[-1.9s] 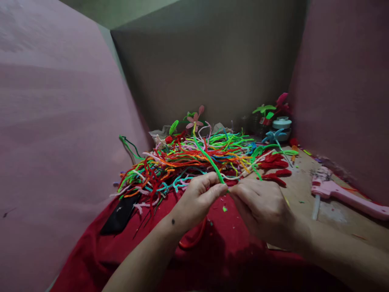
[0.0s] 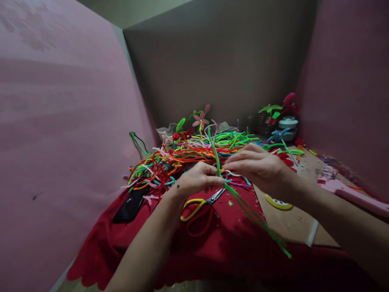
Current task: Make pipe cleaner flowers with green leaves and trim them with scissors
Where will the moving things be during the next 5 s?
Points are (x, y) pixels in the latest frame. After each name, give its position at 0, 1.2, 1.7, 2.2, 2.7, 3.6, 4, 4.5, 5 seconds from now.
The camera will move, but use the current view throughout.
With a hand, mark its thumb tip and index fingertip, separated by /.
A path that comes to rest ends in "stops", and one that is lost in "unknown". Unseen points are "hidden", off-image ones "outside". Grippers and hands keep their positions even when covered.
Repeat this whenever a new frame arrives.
green pipe cleaner leaf: (226, 185) (228, 181) (234, 170) (249, 180) (248, 188) (245, 184) (242, 181) (237, 175) (235, 175)
left hand: (226, 184)/(220, 187) (224, 164)/(224, 169) (230, 173)/(234, 171) (243, 164)/(239, 167) (234, 161)/(232, 163) (237, 164)/(237, 170) (242, 167)/(236, 176) (241, 166)/(233, 176) (239, 168)/(233, 176)

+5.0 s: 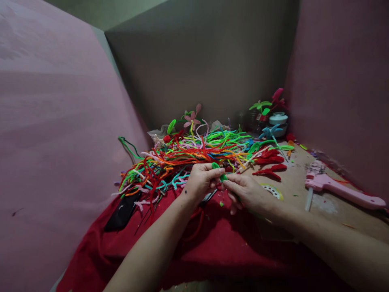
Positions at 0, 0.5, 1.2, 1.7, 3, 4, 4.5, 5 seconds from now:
green pipe cleaner leaf: (223, 178) (226, 180) (227, 176) (227, 175) (219, 169) (220, 173) (219, 176) (228, 185)
left hand: (227, 170)/(221, 179) (223, 167)/(220, 173) (231, 171)/(224, 181) (227, 170)/(219, 177) (225, 168)/(220, 176) (209, 158)/(212, 158) (210, 159)/(206, 167) (229, 186)/(234, 189)
right hand: (223, 184)/(225, 191) (224, 183)/(225, 190) (225, 180)/(227, 189) (226, 181)/(227, 188) (227, 180)/(226, 188) (228, 186)/(227, 192) (227, 188)/(227, 195) (230, 192)/(232, 199)

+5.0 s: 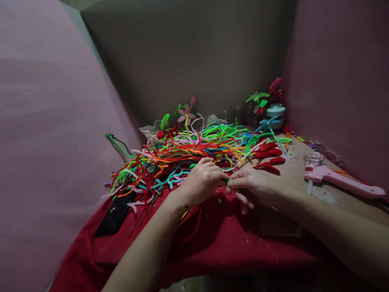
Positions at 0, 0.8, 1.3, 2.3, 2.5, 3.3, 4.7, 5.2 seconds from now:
green pipe cleaner leaf: (226, 182) (226, 172) (224, 169) (232, 174) (224, 165) (227, 168) (216, 160) (218, 163)
left hand: (227, 183)/(232, 185) (220, 175)/(222, 178) (218, 173)/(222, 174) (226, 178)/(229, 183) (220, 169)/(223, 171) (223, 172)/(225, 174) (227, 167)/(225, 174) (226, 169)/(223, 170)
right hand: (229, 189)/(230, 196) (233, 160)/(232, 163) (232, 166)/(234, 176) (231, 170)/(233, 174) (227, 172)/(232, 176) (229, 176)/(238, 178) (228, 171)/(232, 177) (227, 176)/(230, 180)

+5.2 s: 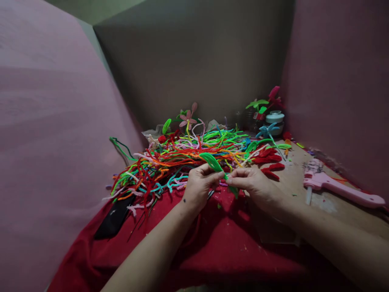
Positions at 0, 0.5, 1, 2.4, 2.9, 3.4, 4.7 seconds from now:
green pipe cleaner leaf: (218, 168) (221, 171) (223, 177) (223, 179) (219, 177) (220, 175) (227, 181)
left hand: (226, 174)/(222, 175) (228, 173)/(224, 177) (223, 169)/(219, 171) (215, 166)/(215, 170) (210, 162)/(209, 171) (215, 166)/(213, 171) (225, 180)/(223, 182)
right hand: (226, 181)/(230, 185) (225, 179)/(232, 187) (224, 183)/(232, 195) (222, 183)/(229, 193) (221, 186)/(227, 197) (226, 182)/(231, 196) (223, 182)/(228, 188)

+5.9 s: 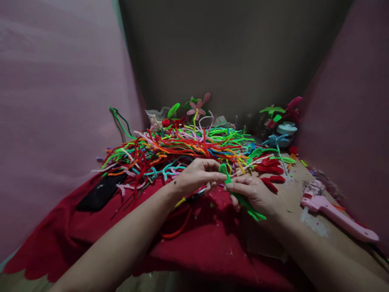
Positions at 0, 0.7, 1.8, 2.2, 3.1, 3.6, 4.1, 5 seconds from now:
green pipe cleaner leaf: (231, 184) (228, 190) (221, 178) (218, 176) (228, 168) (256, 170) (269, 179) (269, 179)
pale pink pipe cleaner: (256, 163) (256, 163) (256, 163) (256, 163) (256, 163) (264, 151) (276, 136) hidden
left hand: (229, 179)/(224, 179) (228, 176)/(230, 173) (227, 172)/(220, 176) (206, 150)/(205, 151) (230, 176)/(224, 179) (247, 172)/(244, 174) (259, 155)/(250, 163) (190, 199)/(188, 196)
right hand: (225, 186)/(229, 194) (221, 186)/(223, 197) (221, 185)/(220, 200) (220, 189)/(221, 202) (213, 217)/(215, 224) (214, 217)/(216, 221) (217, 217)/(215, 224) (215, 222)/(222, 227)

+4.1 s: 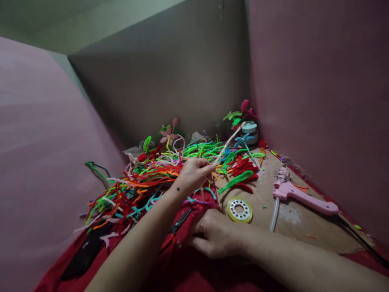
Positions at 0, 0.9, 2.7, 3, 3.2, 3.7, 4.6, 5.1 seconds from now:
left hand: (217, 167)/(213, 177) (170, 230)/(170, 227) (168, 165)/(171, 165) unknown
right hand: (193, 242)/(195, 249) (193, 248)/(203, 251) stops

